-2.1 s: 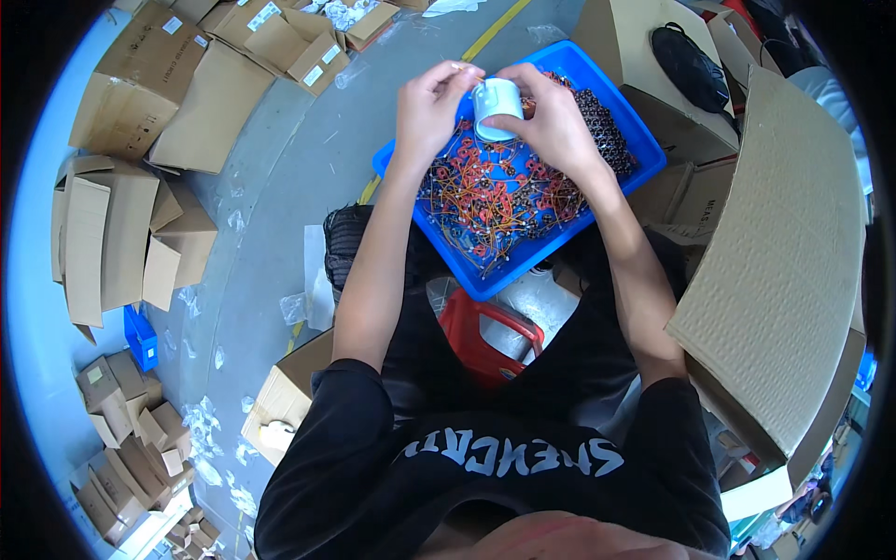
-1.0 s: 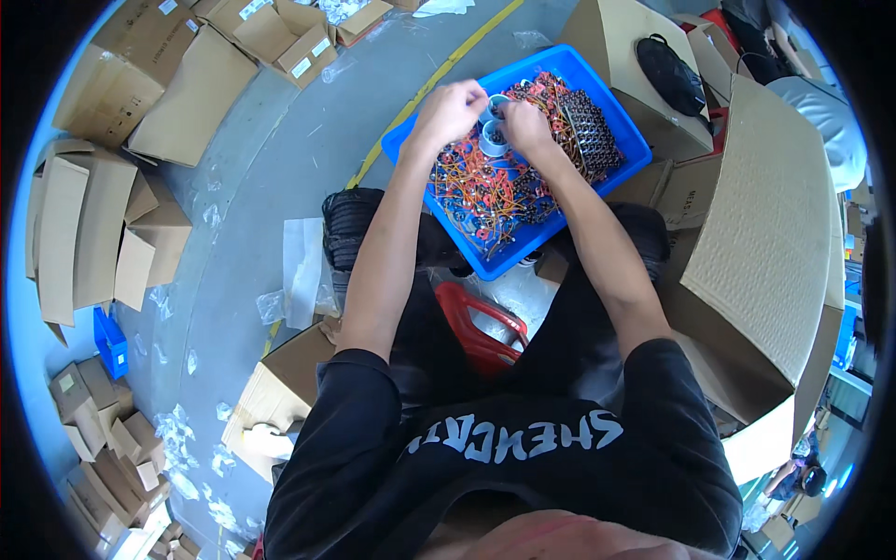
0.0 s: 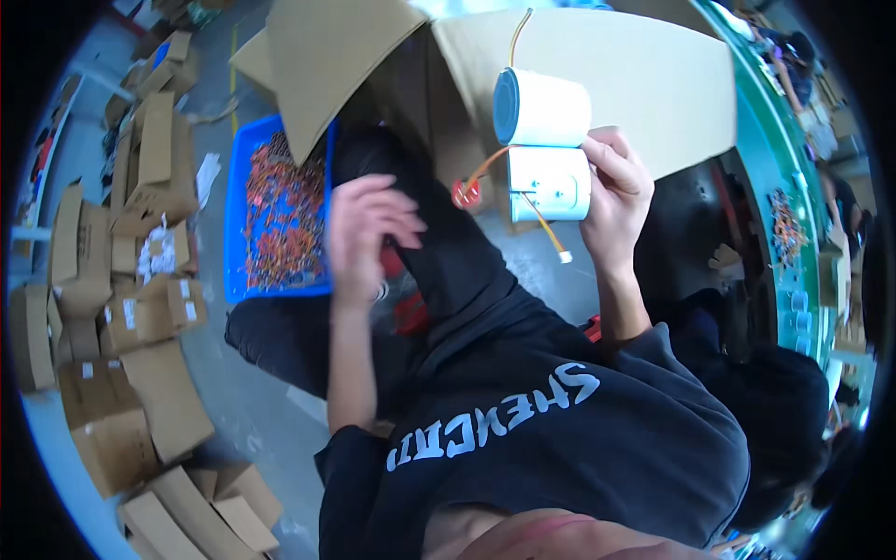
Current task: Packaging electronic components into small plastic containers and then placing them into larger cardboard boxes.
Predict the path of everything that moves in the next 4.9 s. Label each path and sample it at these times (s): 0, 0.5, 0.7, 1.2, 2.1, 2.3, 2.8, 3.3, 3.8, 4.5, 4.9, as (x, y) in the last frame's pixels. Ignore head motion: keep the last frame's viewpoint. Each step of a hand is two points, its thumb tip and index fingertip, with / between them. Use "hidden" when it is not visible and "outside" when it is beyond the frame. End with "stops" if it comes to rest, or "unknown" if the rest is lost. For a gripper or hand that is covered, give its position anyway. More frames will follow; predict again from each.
light blue plastic cup: (542, 108) (610, 134) (765, 104) (724, 80) hidden hidden hidden hidden hidden hidden hidden
light blue plastic cup: (549, 183) (625, 194) (755, 126) (724, 93) hidden hidden hidden hidden hidden hidden hidden
light blue plastic cup: hidden hidden hidden hidden hidden hidden outside (256, 282) (280, 185) (228, 212) (216, 218)
light blue plastic cup: hidden hidden hidden hidden hidden hidden outside (232, 246) (260, 178) hidden hidden
orange wire with red circuit board: (477, 175) (486, 183) (319, 203) hidden hidden hidden hidden (196, 228) (195, 221) (193, 216) (184, 227)
left hand: (374, 196)/(384, 180) (451, 194)/(450, 196) (298, 224)/(302, 227) (236, 268)/(240, 273) (265, 249)/(267, 246) (270, 244)/(273, 246) (269, 237)/(271, 238) (193, 236)/(200, 233) (195, 227)/(201, 223) (192, 230)/(197, 218) (186, 235)/(194, 227)
right hand: (571, 156)/(570, 133) (658, 158)/(655, 141) (769, 132)/(769, 123) (726, 85)/(728, 87) (601, 22)/(588, 16) (597, 17)/(585, 9) outside (266, 264)/(254, 243) (273, 177)/(260, 171) (223, 194)/(217, 210) (203, 194)/(202, 218)

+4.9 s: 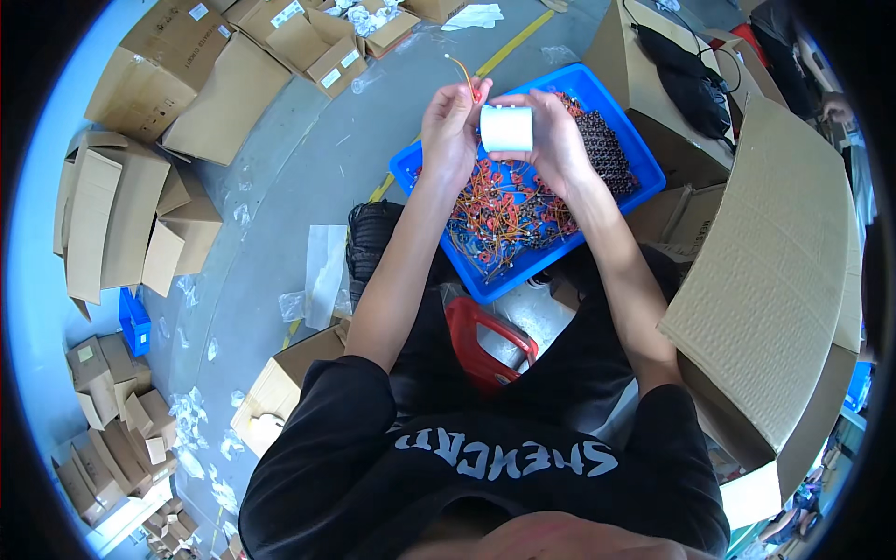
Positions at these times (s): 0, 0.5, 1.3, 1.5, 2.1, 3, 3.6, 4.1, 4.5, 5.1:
light blue plastic cup: (507, 129) (515, 128) (450, 91) (455, 91) (473, 99) (473, 105) (474, 119) (473, 107) (470, 107) (469, 117)
orange wire with red circuit board: (466, 77) (513, 75) (467, 130) (484, 125) (484, 117) (483, 119) (503, 126) (498, 120) (495, 116) (487, 120)
left hand: (458, 86)/(472, 90) (484, 94)/(494, 86) (415, 88)/(461, 77) (419, 87)/(465, 75) (435, 86)/(476, 77) (436, 88)/(480, 82) (436, 102)/(480, 88) (432, 94)/(478, 80) (431, 90)/(478, 74) (443, 94)/(477, 79)
right hand: (529, 95)/(495, 105) (518, 97)/(499, 100) (487, 147)/(485, 154) (498, 134)/(495, 142) (503, 131)/(509, 143) (499, 131)/(509, 140) (503, 132)/(511, 132) (505, 116)/(508, 108) (497, 127)/(497, 109) (497, 132)/(496, 116)

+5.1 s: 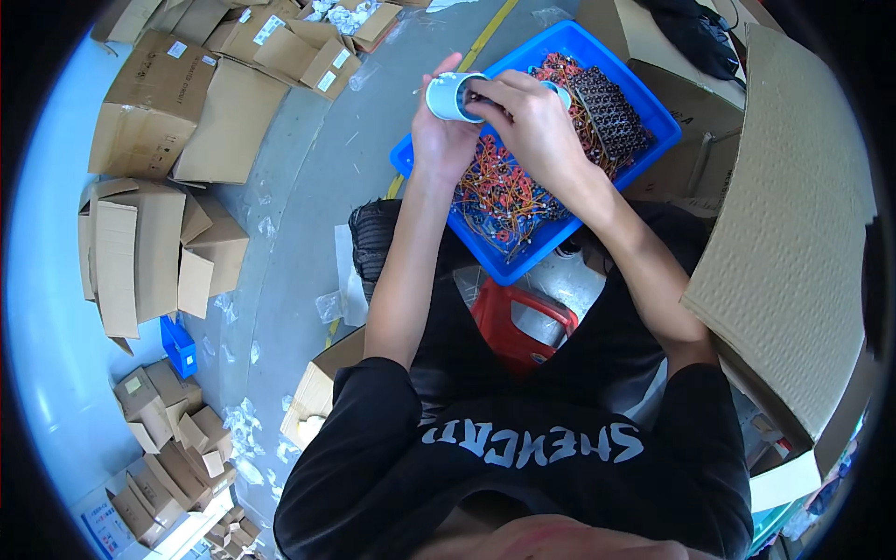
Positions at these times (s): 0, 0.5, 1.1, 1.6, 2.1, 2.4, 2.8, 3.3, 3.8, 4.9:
light blue plastic cup: (455, 97) (452, 102) (453, 104) (460, 111) (469, 113) (457, 105) (467, 114) (500, 119) (520, 131) (519, 112)
light blue plastic cup: (556, 97) (556, 97) (556, 97) (556, 97) (556, 97) (556, 97) (556, 97) (556, 97) (556, 97) (498, 57)
orange wire with red circuit board: (469, 97) (463, 99) (464, 103) (470, 111) (417, 101) (463, 105) (470, 115) (452, 89) (487, 107) hidden
left hand: (422, 79)/(455, 56) (421, 79)/(464, 62) (422, 81)/(464, 67) (432, 83)/(473, 80) (441, 82)/(486, 93) (428, 81)/(472, 74) (430, 78)/(475, 79) (470, 81)/(482, 90) (505, 109)/(499, 110) (474, 45)/(496, 40)
right hand: (482, 107)/(477, 91) (476, 113)/(476, 95) (474, 116)/(472, 96) (482, 117)/(477, 106) (493, 120)/(494, 111) (481, 115)/(485, 98) (465, 121)/(474, 89) (504, 133)/(497, 96) (518, 143)/(518, 109) (531, 51)/(516, 48)

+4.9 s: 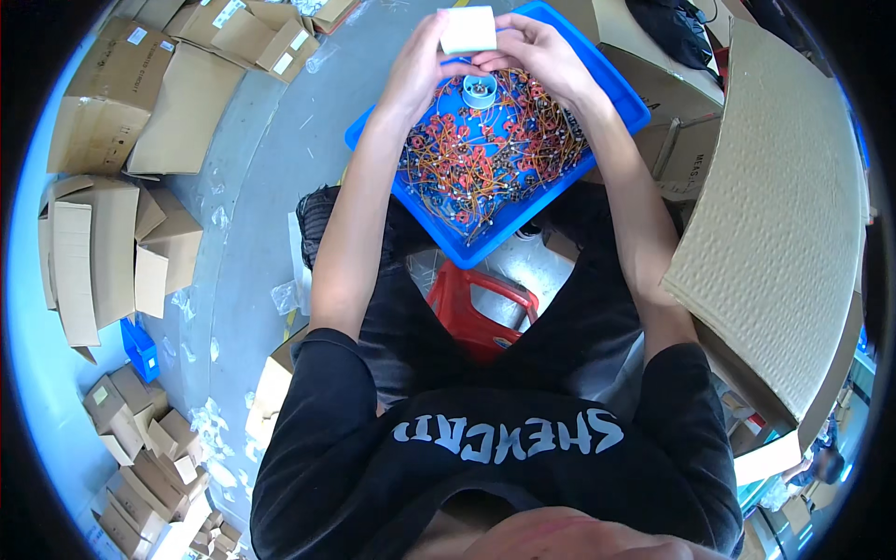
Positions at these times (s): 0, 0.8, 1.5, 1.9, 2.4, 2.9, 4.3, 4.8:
light blue plastic cup: (468, 31) (381, 32) (437, 43) (468, 91) (488, 110) (486, 124) (469, 118) (461, 140)
orange wire with red circuit board: hidden hidden hidden (529, 64) (566, 32) (557, 28) (531, 52) (545, 34)
left hand: (443, 18)/(467, 14) (347, 29)/outside (401, 17)/(456, 14) (469, 56)/(505, 79) (497, 87)/(522, 102) (523, 84)/(507, 90) (493, 60)/(496, 64) (501, 90)/(495, 89)
right hand: (504, 26)/(487, 23) (509, 48)/(515, 37) (533, 70)/(526, 69) (548, 37)/(539, 41) (602, 7)/(592, 8) (600, 4)/(588, 2) (568, 23)/(551, 25) (578, 24)/(562, 20)

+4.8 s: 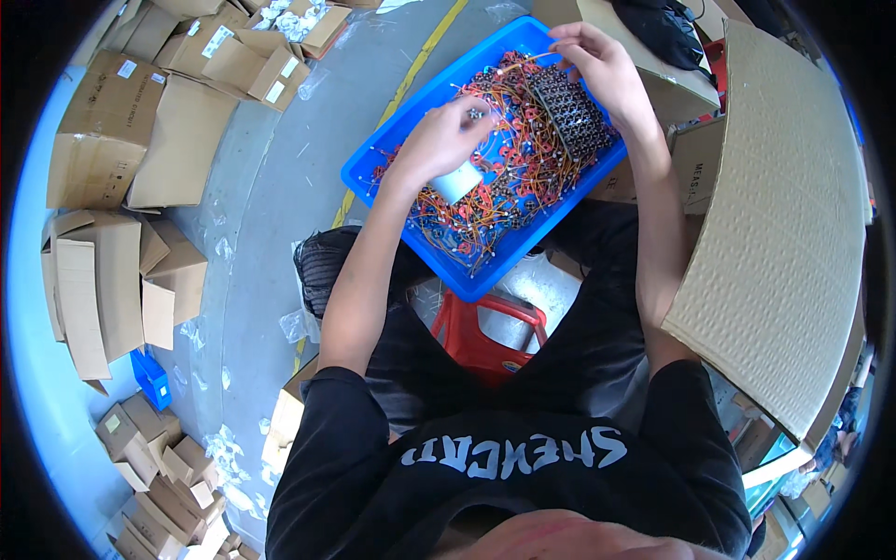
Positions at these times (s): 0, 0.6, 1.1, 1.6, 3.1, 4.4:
light blue plastic cup: (455, 178) (402, 97) (411, 100) (422, 107) (442, 76) (435, 83)
orange wire with red circuit board: (532, 57) (409, 103) (415, 99) (442, 100) (468, 68) (444, 82)
left hand: (492, 120)/(485, 118) (348, 59)/(368, 52) (352, 58)/(372, 51) (357, 51)/(383, 56) (409, 65)/(456, 41) (409, 57)/(456, 50)
right hand: (564, 43)/(548, 40) (453, 116)/(438, 104) (454, 114)/(444, 101) (443, 110)/(443, 89) (467, 75)/(475, 57) (473, 92)/(460, 73)

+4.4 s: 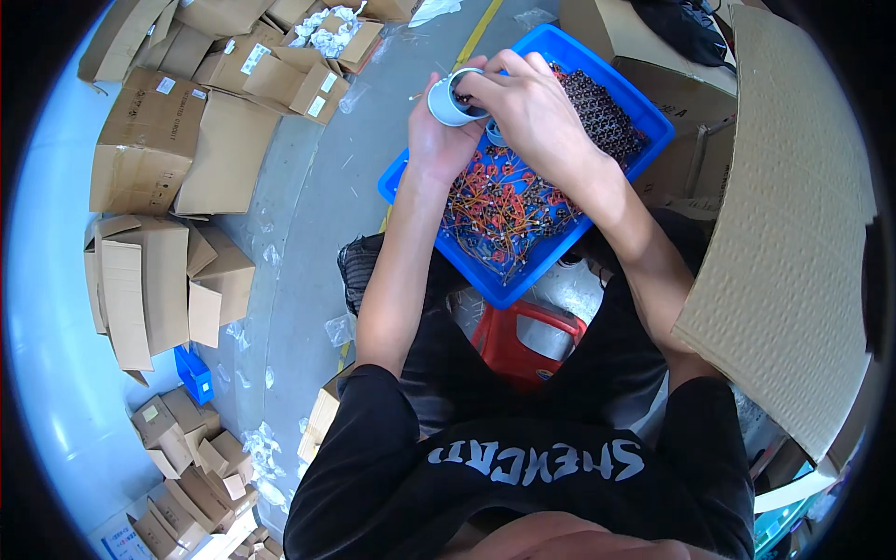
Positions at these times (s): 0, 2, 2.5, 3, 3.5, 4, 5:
light blue plastic cup: (496, 134) (496, 134) (496, 134) (496, 134) (514, 164) (620, 552) (605, 494)
light blue plastic cup: (456, 98) (495, 123) (519, 113) (502, 111) (505, 118) (682, 424) (609, 412)
orange wire with red circuit board: (459, 98) (454, 94) (494, 100) (556, 144) (652, 236) (745, 385) (595, 378)
left hand: (430, 74)/(473, 65) (483, 91)/(468, 95) (522, 114)/(510, 106) (516, 145)/(507, 123) (488, 135)/(469, 110) (450, 108)/(450, 101) (508, 296)/(510, 297)
right hand: (488, 106)/(473, 88) (503, 141)/(491, 97) (515, 114)/(526, 74) (560, 108)/(574, 92) (520, 132)/(517, 124) (655, 459)/(664, 458) (620, 436)/(625, 415)

